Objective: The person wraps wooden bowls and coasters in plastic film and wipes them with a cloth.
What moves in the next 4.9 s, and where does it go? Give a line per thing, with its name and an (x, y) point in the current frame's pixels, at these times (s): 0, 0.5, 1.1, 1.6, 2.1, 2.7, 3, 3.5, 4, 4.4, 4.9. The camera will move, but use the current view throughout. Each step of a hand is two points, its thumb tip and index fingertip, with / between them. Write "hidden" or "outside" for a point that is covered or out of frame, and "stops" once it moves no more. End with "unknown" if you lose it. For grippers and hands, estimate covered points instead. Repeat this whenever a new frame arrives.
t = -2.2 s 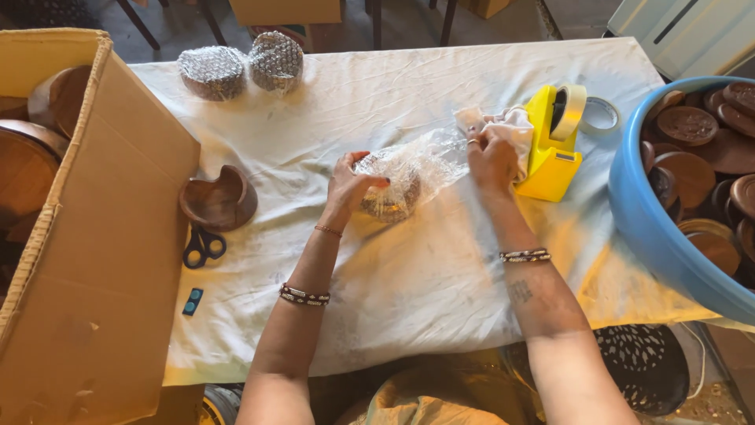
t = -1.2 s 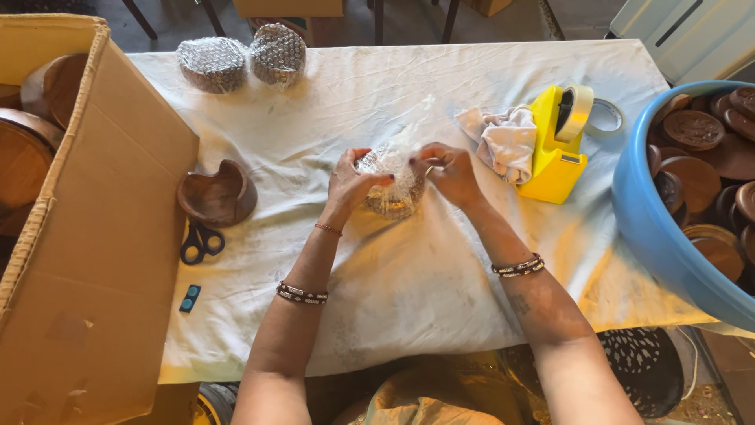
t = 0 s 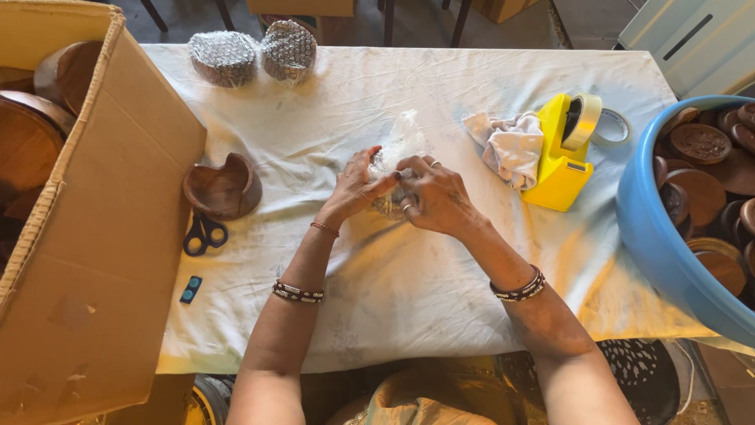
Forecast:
bubble-wrapped wooden coaster holder: (393, 185) (404, 188) (398, 189) (390, 189) (387, 174) (399, 171) (399, 169) (401, 169) (400, 170) (398, 169) (391, 170)
left hand: (400, 179)/(380, 148) (400, 177)/(383, 148) (390, 181)/(396, 156) (377, 178)/(391, 161) (356, 169)/(372, 144) (399, 187)/(398, 157) (399, 178)/(400, 161) (400, 180)/(402, 168) (404, 181)/(402, 173) (404, 181)/(377, 149) (390, 172)/(366, 132)
right hand: (408, 198)/(403, 189) (422, 149)/(435, 133) (404, 176)/(397, 173) (387, 221)/(394, 180) (406, 213)/(400, 180) (422, 196)/(405, 165) (413, 190)/(403, 164) (416, 183)/(408, 169) (418, 189)/(405, 169) (420, 190)/(402, 171) (401, 192)/(395, 172)

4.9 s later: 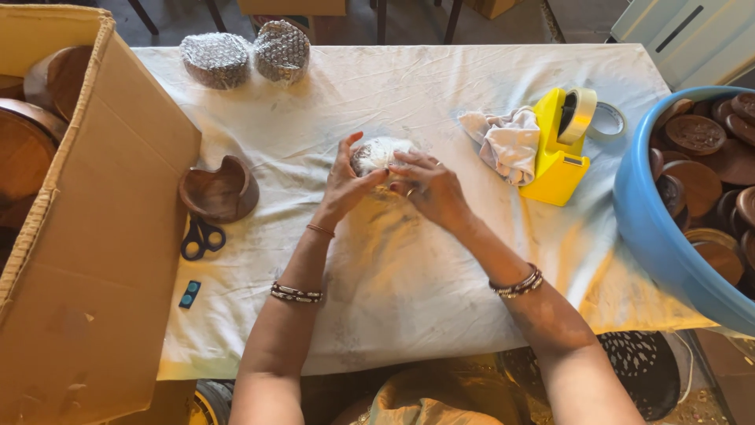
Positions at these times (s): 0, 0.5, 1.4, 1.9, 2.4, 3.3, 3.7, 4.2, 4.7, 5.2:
bubble-wrapped wooden coaster holder: (385, 168) (384, 174) (390, 174) (389, 177) (384, 184) (379, 186) (387, 187) stops
left hand: (383, 170)/(359, 130) (376, 179)/(362, 146) (382, 178)/(378, 162) (383, 181)/(377, 162) (367, 180)/(373, 162) (373, 180)/(375, 167) stops
right hand: (395, 190)/(388, 170) (384, 197)/(385, 175) (399, 199)/(390, 177) (410, 171)/(410, 141) (394, 191)/(413, 173) (402, 201)/(383, 174) (522, 165)/(524, 149) (577, 141)/(568, 149) (573, 141)/(572, 145) (596, 144)/(590, 150)

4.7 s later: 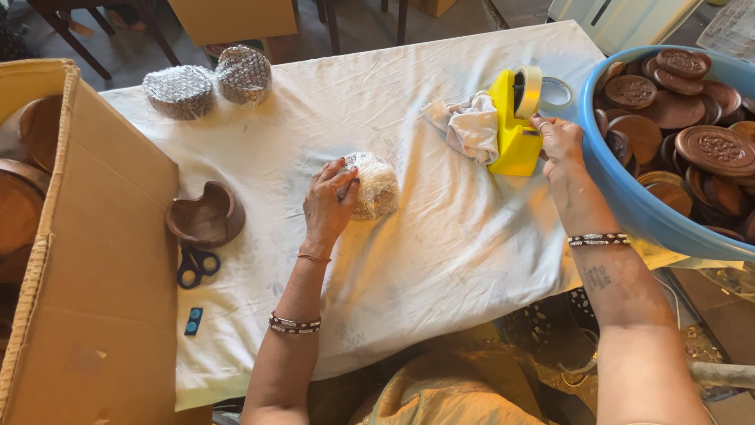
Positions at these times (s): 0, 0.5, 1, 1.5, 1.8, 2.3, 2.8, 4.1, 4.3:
left hand: (355, 182)/(355, 169) (355, 184)/(354, 170) (354, 182)/(354, 169) (354, 182)/(353, 169) (353, 182)/(353, 169) (353, 182)/(353, 169) (353, 182)/(353, 170) (356, 184)/(351, 170) (355, 181)/(332, 158)
right hand: (534, 116)/(535, 120) (555, 115)/(551, 122) (549, 149)/(543, 160) (545, 158)/(544, 166) (543, 165)/(543, 173) (531, 166)/(527, 175) (532, 162)/(529, 172) (357, 160)/(358, 170) (361, 167)/(364, 177)

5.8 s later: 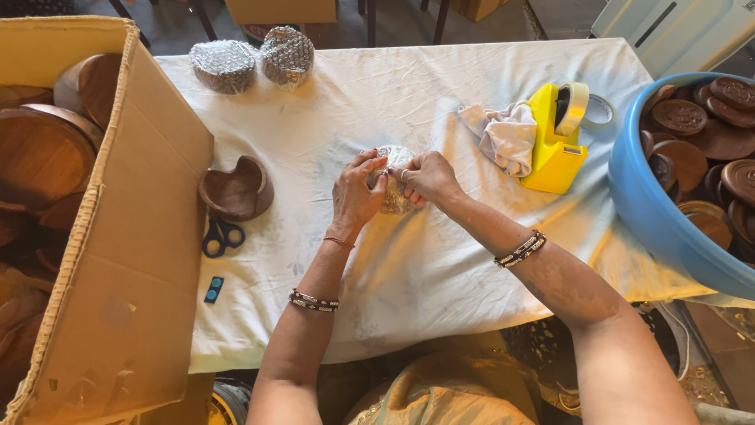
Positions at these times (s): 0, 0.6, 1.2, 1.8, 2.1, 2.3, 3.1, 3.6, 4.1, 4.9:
bubble-wrapped wooden coaster holder: (394, 179) (396, 182) (398, 180) (398, 177) (399, 177) (397, 176) (431, 181) (433, 180) (417, 170) (411, 173)
left hand: (383, 176)/(384, 158) (383, 177)/(385, 160) (382, 176)/(384, 160) (377, 171)/(383, 159) (379, 167)/(386, 157) (373, 159)/(366, 144) (407, 172)/(398, 154) (444, 204)/(421, 155) (423, 207)/(417, 157) (372, 159)/(387, 160)
right hand: (392, 170)/(399, 180) (394, 179)/(419, 190) (406, 188)/(429, 192) (422, 175)/(430, 188) (428, 168)/(430, 174) (426, 170)/(428, 173) (459, 148)/(453, 139) (467, 145)/(458, 152) (460, 150)/(450, 150) (451, 158)/(435, 143)

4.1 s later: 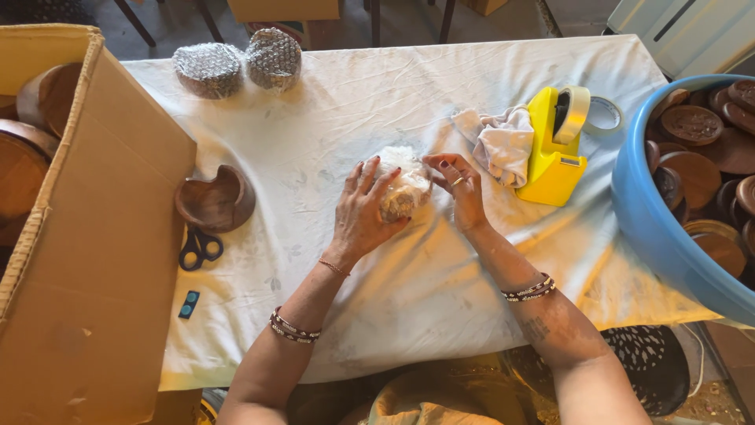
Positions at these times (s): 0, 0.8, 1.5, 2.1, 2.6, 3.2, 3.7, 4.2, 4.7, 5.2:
bubble-wrapped wooden coaster holder: (400, 183) (394, 185) (403, 179) (369, 142) (352, 70) (334, 61) (340, 57) (339, 52) (337, 56) (336, 59)
left hand: (406, 221)/(398, 170) (352, 171)/(371, 171) (387, 186)/(378, 167) (356, 149)/(348, 144) (347, 72)/(329, 75) (326, 67)/(307, 79) (364, 76)/(336, 52) (358, 73)/(339, 64) (356, 79)/(308, 62) (366, 105)/(322, 75)
right hand: (445, 162)/(435, 161) (434, 172)/(420, 154) (438, 161)/(421, 154) (422, 169)/(413, 169) (414, 173)/(410, 177) stops

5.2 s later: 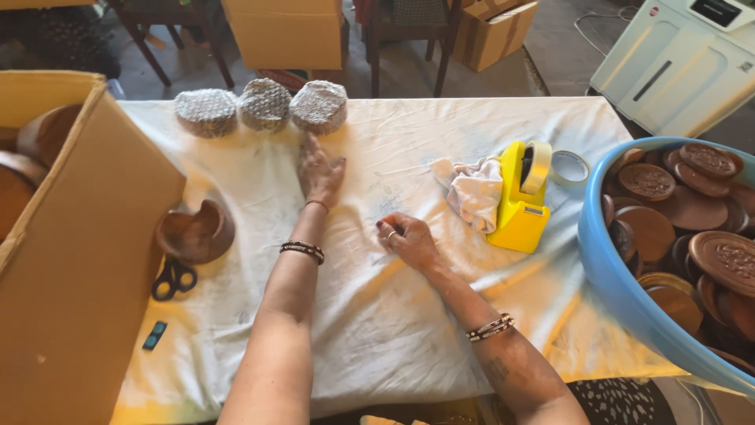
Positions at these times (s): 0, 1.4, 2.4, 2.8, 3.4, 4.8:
notched wooden bowl: (195, 233) (242, 218) (366, 235) (369, 236) (387, 244) (387, 243)
pale pink wiping cloth: (473, 192) (408, 230) (421, 213) (386, 209) (385, 208) (383, 223)
left hand: (341, 156)/(300, 129) (266, 229)/(265, 214) (382, 275)/(371, 268) (368, 238)/(371, 243) (370, 246)/(382, 251) (359, 246)/(379, 249)
right hand: (380, 225)/(378, 229) (376, 257)/(376, 223) (406, 235)/(411, 218) (402, 250)/(394, 231) (409, 220)/(401, 211) (410, 220)/(394, 209)

